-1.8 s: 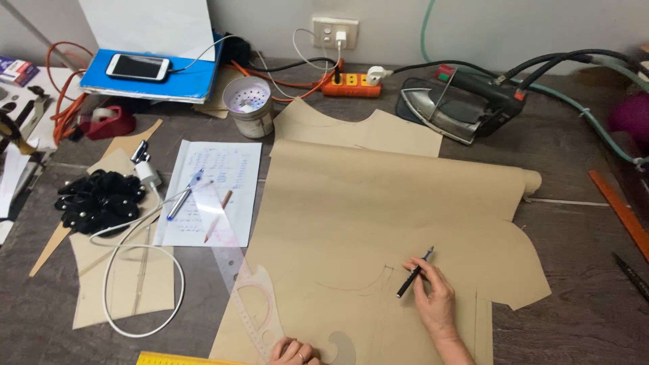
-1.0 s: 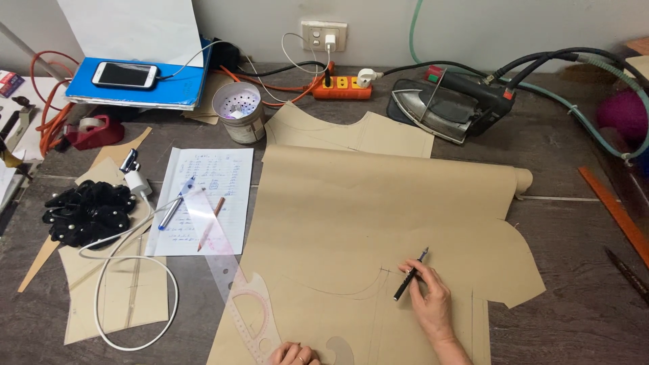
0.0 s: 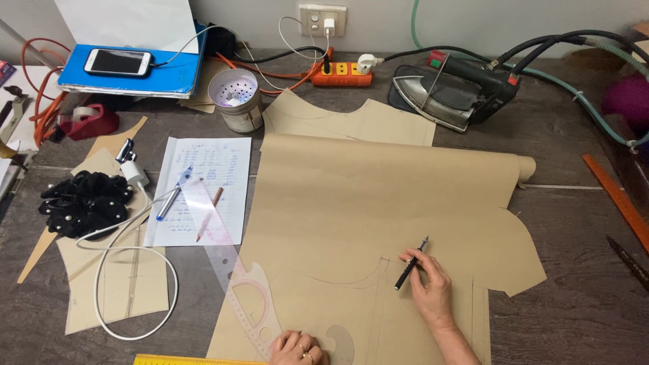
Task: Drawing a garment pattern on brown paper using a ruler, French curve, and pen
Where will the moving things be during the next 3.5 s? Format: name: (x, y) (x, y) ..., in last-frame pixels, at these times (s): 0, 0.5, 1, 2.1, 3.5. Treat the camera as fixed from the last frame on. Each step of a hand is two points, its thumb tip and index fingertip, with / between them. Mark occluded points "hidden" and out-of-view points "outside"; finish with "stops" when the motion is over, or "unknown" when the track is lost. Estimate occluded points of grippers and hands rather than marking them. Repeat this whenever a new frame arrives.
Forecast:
black pen: (411, 264) (410, 263) (409, 265) (414, 261) (507, 322)
paper bodice pattern piece with one dart: (350, 122) (350, 122) (350, 122) (353, 124) (380, 260)
left hand: (302, 348)/(304, 353) (313, 349)/(311, 356) (315, 331)/(314, 325) (275, 104)/(275, 107) (260, 223)/(257, 222)
right hand: (415, 268)/(408, 251) (414, 267)/(407, 252) (414, 268)/(407, 252) (418, 260)/(408, 249) (483, 304)/(490, 293)

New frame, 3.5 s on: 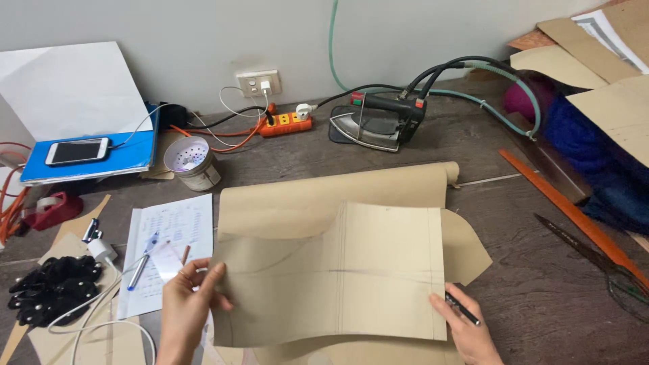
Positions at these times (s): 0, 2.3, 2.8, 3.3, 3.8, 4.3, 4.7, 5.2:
black pen: (461, 308) hidden hidden (489, 249) (435, 246) (434, 245) (429, 252) (437, 241)
paper bodice pattern piece with one dart: (333, 276) (526, 215) stops
paper bodice pattern piece with two darts: (619, 114) hidden hidden (364, 278) (342, 292) (343, 296) (344, 308) (342, 290)
roll of brown paper: (338, 189) (338, 189) (338, 189) (344, 190) (343, 206) (367, 215) (376, 208) (359, 178)

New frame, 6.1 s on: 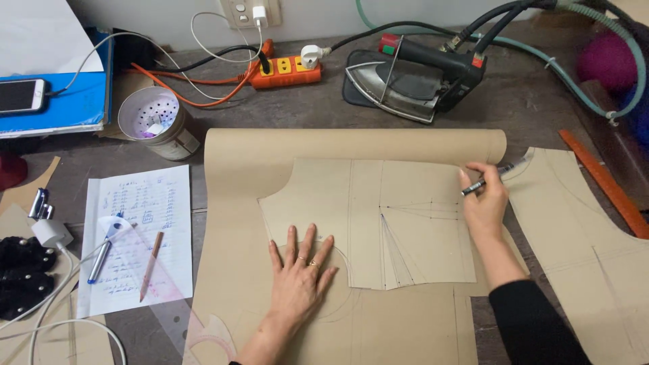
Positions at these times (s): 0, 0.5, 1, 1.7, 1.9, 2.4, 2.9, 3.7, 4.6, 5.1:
black pen: (493, 176) (511, 127) (519, 141) (378, 117) (369, 131) (372, 135) (407, 125) (497, 249) (492, 253) (494, 254)
roll of brown paper: (355, 144) (355, 144) (355, 144) (369, 154) (370, 162) (351, 154) (354, 126) stops
left hand: (335, 270)/(330, 238) (326, 245)/(322, 240) (330, 245)/(334, 199) (323, 244)/(336, 199) (320, 236)/(336, 197) (318, 218)/(337, 188) (317, 223)/(338, 189) (328, 244)/(328, 202) (350, 250)/(329, 216) (354, 268)/(342, 232)
right hand: (463, 172)/(468, 166) (497, 111)/(501, 116) (503, 133)/(529, 146) (362, 127)/(377, 139) (351, 142)/(374, 152) (367, 170)/(365, 148) (384, 145)/(377, 115) (472, 249)/(483, 241) (473, 252)/(474, 253) (478, 252)/(479, 251)

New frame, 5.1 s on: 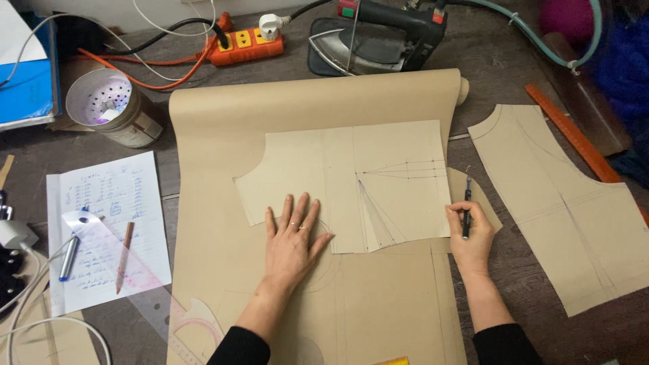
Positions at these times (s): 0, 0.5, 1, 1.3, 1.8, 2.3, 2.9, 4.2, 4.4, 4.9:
left hand: (332, 235)/(318, 202) (335, 219)/(325, 190) (335, 232)/(329, 202) (336, 232)/(328, 202) (335, 230)/(329, 202) (335, 230)/(328, 203) (336, 230)/(328, 202) (336, 230)/(328, 202) (336, 230)/(328, 202) (339, 233)/(334, 203)

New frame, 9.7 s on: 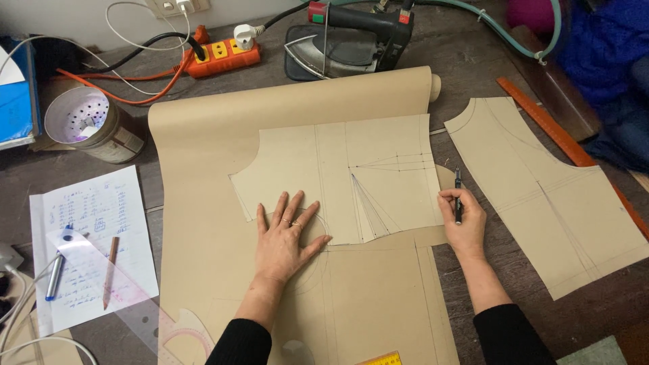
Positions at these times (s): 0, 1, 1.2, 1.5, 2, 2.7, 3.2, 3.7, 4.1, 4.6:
left hand: (327, 240)/(318, 204) (269, 217)/(235, 203) (265, 216)/(238, 207) (266, 213)/(229, 199) (259, 216)/(231, 201) (255, 218)/(229, 202) stops

